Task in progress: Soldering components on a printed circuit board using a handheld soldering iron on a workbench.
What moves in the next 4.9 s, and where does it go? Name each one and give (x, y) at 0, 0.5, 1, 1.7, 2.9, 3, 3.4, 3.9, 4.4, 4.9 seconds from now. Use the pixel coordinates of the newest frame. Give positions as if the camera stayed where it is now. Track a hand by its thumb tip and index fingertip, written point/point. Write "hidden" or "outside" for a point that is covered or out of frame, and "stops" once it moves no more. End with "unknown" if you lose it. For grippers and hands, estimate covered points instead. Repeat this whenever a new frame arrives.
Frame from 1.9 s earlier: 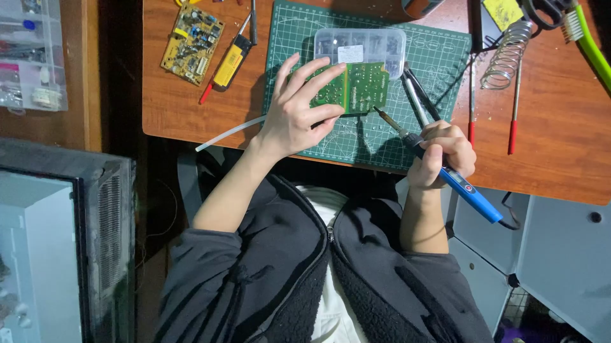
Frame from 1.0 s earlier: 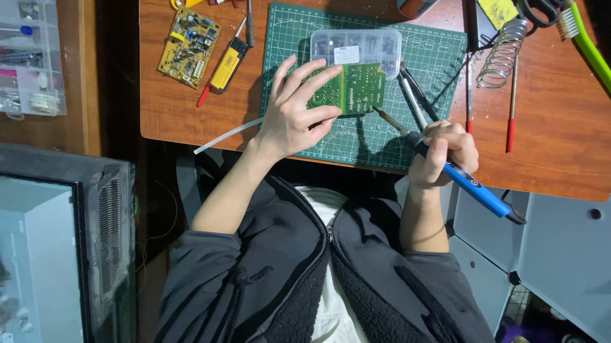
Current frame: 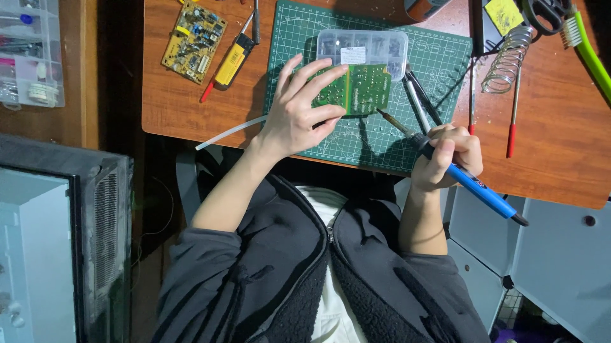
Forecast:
blue soldering iron: (454, 171) (454, 171) (454, 171) (457, 179) (442, 174) stops
right hand: (449, 140)/(441, 150) (449, 139)/(441, 150) (448, 139)/(443, 151) (453, 148)/(445, 158) (435, 154)/(427, 148) (433, 155)/(426, 147) (441, 159)/(428, 152) (439, 157)/(426, 150) (436, 160)/(421, 147) (440, 158)/(426, 150)

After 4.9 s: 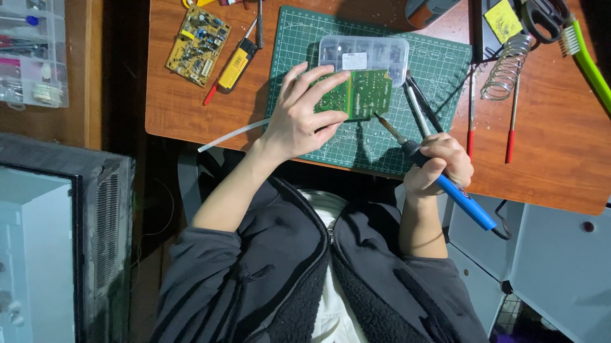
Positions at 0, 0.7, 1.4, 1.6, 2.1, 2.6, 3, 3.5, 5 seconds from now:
right hand: (439, 163)/(426, 155) (437, 166)/(419, 156) (439, 164)/(421, 155) (438, 163)/(421, 155) (440, 163)/(422, 156) (441, 160)/(423, 156) (427, 152)/(417, 154) (430, 155)/(418, 156) (435, 155)/(428, 161)

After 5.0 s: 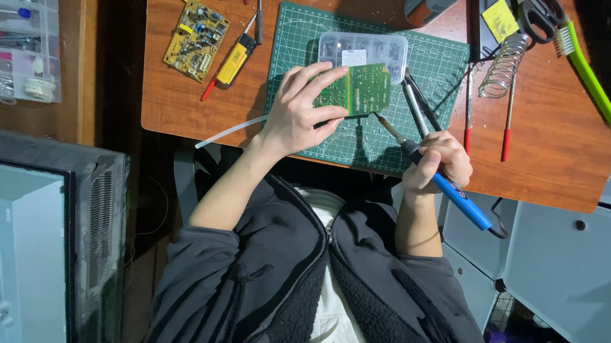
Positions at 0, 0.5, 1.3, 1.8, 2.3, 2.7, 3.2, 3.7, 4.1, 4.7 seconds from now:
blue soldering iron: (439, 179) (438, 178) (434, 177) (436, 174) (440, 171) (443, 171) (441, 171) (436, 172) (431, 172) (433, 167)
right hand: (434, 151)/(426, 157) (431, 154)/(425, 156) (427, 151)/(419, 155) (429, 144)/(422, 153) (433, 147)/(426, 151) (437, 149)/(427, 152) (433, 150)/(427, 152) (426, 148)/(418, 148) (418, 147)/(413, 147) (423, 141)/(417, 140)

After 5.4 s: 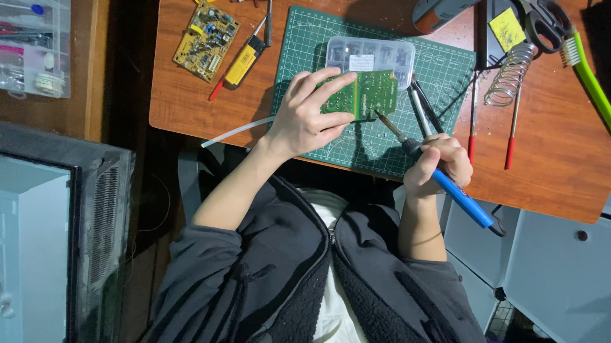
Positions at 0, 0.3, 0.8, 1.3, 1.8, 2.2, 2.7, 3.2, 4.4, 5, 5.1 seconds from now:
blue soldering iron: (439, 176) (437, 173) (438, 174) (440, 173) (442, 177) (441, 177) (439, 176) (445, 174) (449, 167) (451, 175) (450, 174)
right hand: (434, 147)/(423, 151) (429, 145)/(422, 147) (431, 142)/(423, 150) (435, 143)/(426, 154) (434, 146)/(425, 155) (431, 143)/(427, 155) (426, 143)/(426, 158) (433, 146)/(448, 152) (438, 148)/(435, 145) (434, 152)/(437, 155) (432, 150)/(436, 153)

